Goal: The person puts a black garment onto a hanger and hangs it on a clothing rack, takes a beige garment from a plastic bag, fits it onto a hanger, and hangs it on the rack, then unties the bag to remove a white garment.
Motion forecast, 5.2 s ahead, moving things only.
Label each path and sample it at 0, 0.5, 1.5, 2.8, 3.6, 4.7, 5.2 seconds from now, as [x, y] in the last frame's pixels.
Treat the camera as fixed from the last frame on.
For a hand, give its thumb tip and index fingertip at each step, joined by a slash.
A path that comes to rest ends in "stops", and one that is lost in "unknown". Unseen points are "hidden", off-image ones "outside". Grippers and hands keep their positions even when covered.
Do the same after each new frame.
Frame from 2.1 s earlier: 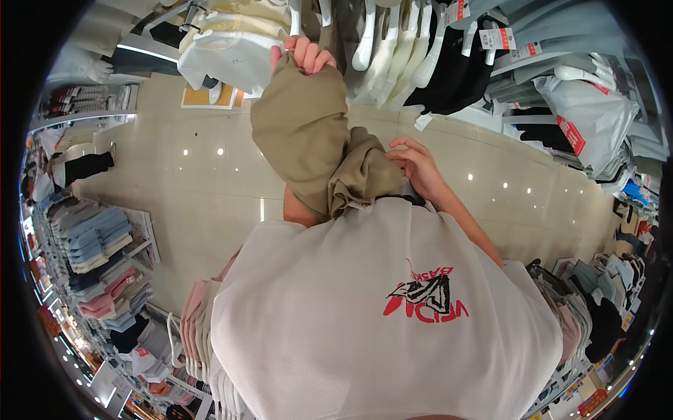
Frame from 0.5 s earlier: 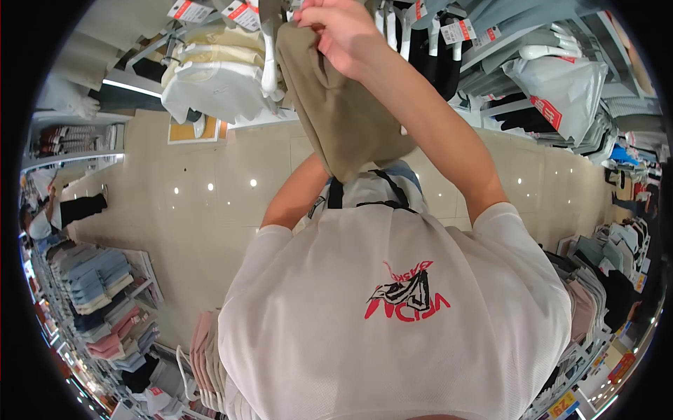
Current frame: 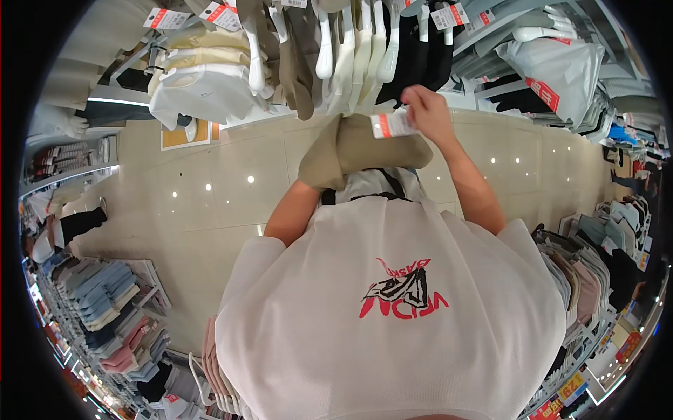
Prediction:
khaki-beige T-shirt: [357, 147] [330, 117] [306, 121] [340, 122] [352, 136] [319, 127] [364, 111]
left hand: [349, 161]/[346, 157] [354, 120]/[349, 103] [329, 113]/[311, 88] [298, 103]/[295, 115] [335, 117]/[346, 97] [293, 102]/[296, 92] [320, 145]/[330, 139]
right hand: [407, 89]/[405, 101] [374, 162]/[380, 160] [335, 151]/[335, 136] [370, 116]/[370, 92] [373, 129]/[370, 107] [365, 144]/[351, 136] [413, 84]/[403, 58]

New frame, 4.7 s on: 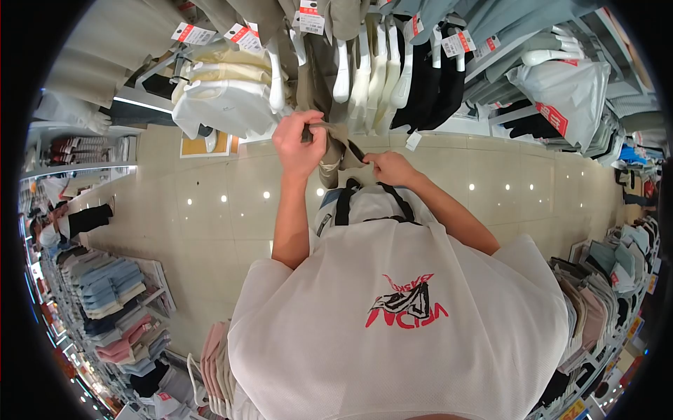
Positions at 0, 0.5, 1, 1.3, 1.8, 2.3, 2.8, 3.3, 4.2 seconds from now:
khaki-beige T-shirt: [336, 149] [378, 136] [415, 130] [398, 164] [371, 165] [339, 150] [342, 152] [358, 154] [388, 161]
left hand: [313, 125]/[316, 115] [336, 166]/[346, 161] [438, 222]/[456, 218] [366, 139]/[372, 110] [343, 154]/[346, 117] [301, 138]/[297, 107] [306, 136]/[297, 102] [293, 146]/[283, 121] [335, 155]/[336, 172]
right hand: [379, 167]/[366, 159] [425, 111]/[416, 86] [444, 128]/[427, 95] [439, 169]/[413, 150] [396, 147]/[382, 134] [396, 161]/[388, 163] [383, 155]/[392, 158] [408, 111]/[414, 119] [432, 129]/[440, 138]

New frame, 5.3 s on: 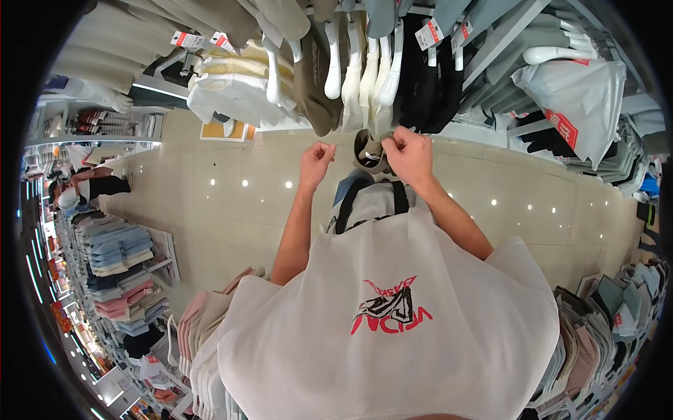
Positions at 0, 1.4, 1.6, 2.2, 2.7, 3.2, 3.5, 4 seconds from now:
khaki-beige T-shirt: [371, 153] [368, 155] [368, 154] [366, 157] [363, 158] [359, 159] [356, 160] [347, 158]
left hand: [333, 144]/[332, 155] [341, 152]/[340, 158] [338, 149]/[337, 157] [340, 153]/[338, 158] [338, 155]/[336, 162] [334, 156]/[331, 163] [336, 161]/[332, 167] [320, 153]/[322, 161]

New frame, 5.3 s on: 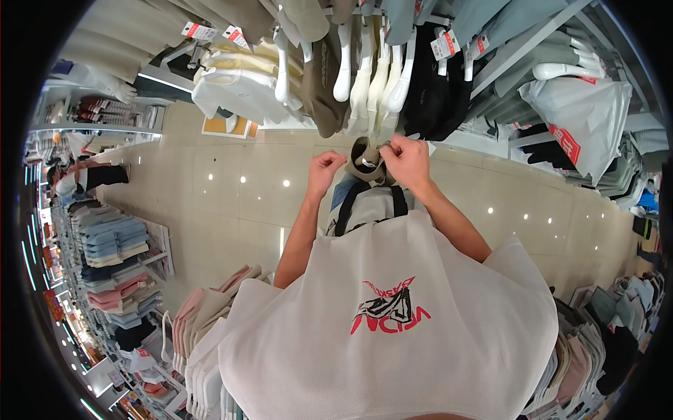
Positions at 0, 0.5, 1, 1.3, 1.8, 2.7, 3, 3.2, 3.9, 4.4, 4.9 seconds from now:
khaki-beige T-shirt: [366, 162] [368, 163] [368, 164] [369, 163] [354, 161] [251, 136] [244, 141] [232, 144] [197, 166] [212, 158] [215, 156]
white plastic hanger: [282, 61] [282, 61] [282, 61] [282, 61] [282, 61] [282, 61] [282, 61] [282, 61] [281, 48] [283, 47] [289, 51]
left hand: [343, 156]/[343, 162] [333, 151]/[340, 160] [341, 157]/[340, 162] [334, 149]/[335, 164] [329, 151]/[328, 159] [255, 134]/[251, 119] [244, 133]/[246, 125] [218, 130]/[215, 123] [208, 151]/[206, 145] stops
right hand: [384, 147]/[396, 155] [386, 149]/[397, 156] [386, 150]/[397, 158] [387, 148]/[398, 157] [370, 145]/[380, 152] [249, 124]/[258, 128] [238, 133]/[246, 137] [250, 145]/[259, 145] [269, 65]/[286, 63] [279, 60]/[280, 59] [288, 78]/[291, 75]

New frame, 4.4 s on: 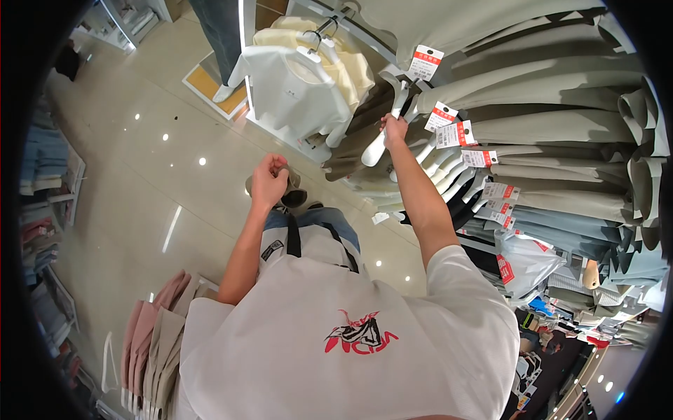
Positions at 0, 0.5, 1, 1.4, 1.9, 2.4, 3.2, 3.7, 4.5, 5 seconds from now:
khaki-beige T-shirt: [288, 185] [288, 180] [244, 184] [239, 189] [244, 187] [266, 189] [287, 175] [308, 178] [377, 167] [393, 191]
white plastic hanger: [395, 108] [410, 127] [384, 183] [367, 208] [357, 202] [348, 204] [291, 151] [248, 111] [356, 82] [330, 109]
left hand: [283, 170]/[283, 163] [283, 167]/[282, 158] [272, 160]/[268, 152] [269, 157]/[266, 147] [282, 169]/[282, 156] [330, 191]/[329, 168] [356, 222]/[363, 192] [370, 258]/[390, 222] [315, 201]/[325, 188] [324, 195]/[332, 165]
right hand: [386, 116]/[386, 116] [393, 151]/[396, 148] [376, 220]/[374, 212] [375, 239]/[371, 233] [366, 233]/[361, 228] [351, 232]/[347, 225] [339, 218]/[339, 203] [352, 208]/[347, 190] [365, 189]/[370, 164] [366, 200]/[381, 173]

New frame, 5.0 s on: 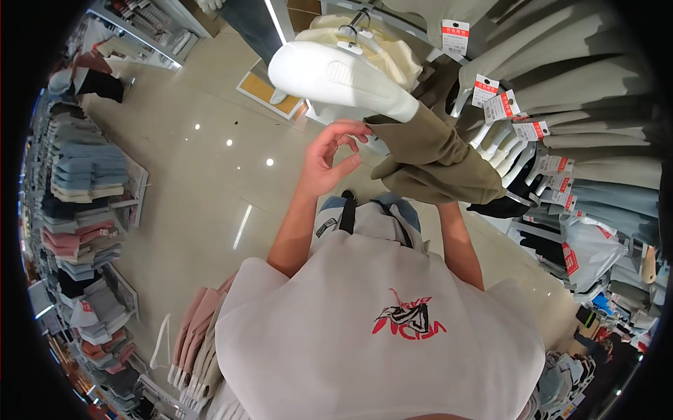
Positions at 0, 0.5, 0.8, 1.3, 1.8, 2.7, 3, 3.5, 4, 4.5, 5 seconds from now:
khaki-beige T-shirt: [433, 157] [448, 144] [454, 137] [463, 127] [458, 134] [468, 139] [457, 139] [422, 163] [417, 185] [419, 183] [424, 182]
white plastic hanger: [368, 89] [399, 39] [418, 197] [412, 191] [403, 195] [428, 179] [456, 50] [363, 93] [407, 205] [427, 195] [449, 191]
left hand: [359, 159]/[363, 130] [381, 167]/[377, 162] [387, 221]/[391, 221] [421, 189]/[428, 175] [420, 176]/[417, 161] [399, 193]/[392, 199] [405, 201]/[394, 207] [413, 209]/[411, 202] [391, 200]/[399, 167] [373, 182]/[378, 166] [368, 171]/[377, 161]
right hand: [414, 172]/[425, 145] [443, 161]/[443, 144] [452, 152]/[447, 140] [455, 146]/[443, 134] [446, 152]/[436, 141] [474, 144]/[465, 132] [451, 145]/[449, 137] [425, 177]/[429, 162] [425, 185]/[424, 176] [442, 193]/[437, 180] [450, 195]/[450, 184]

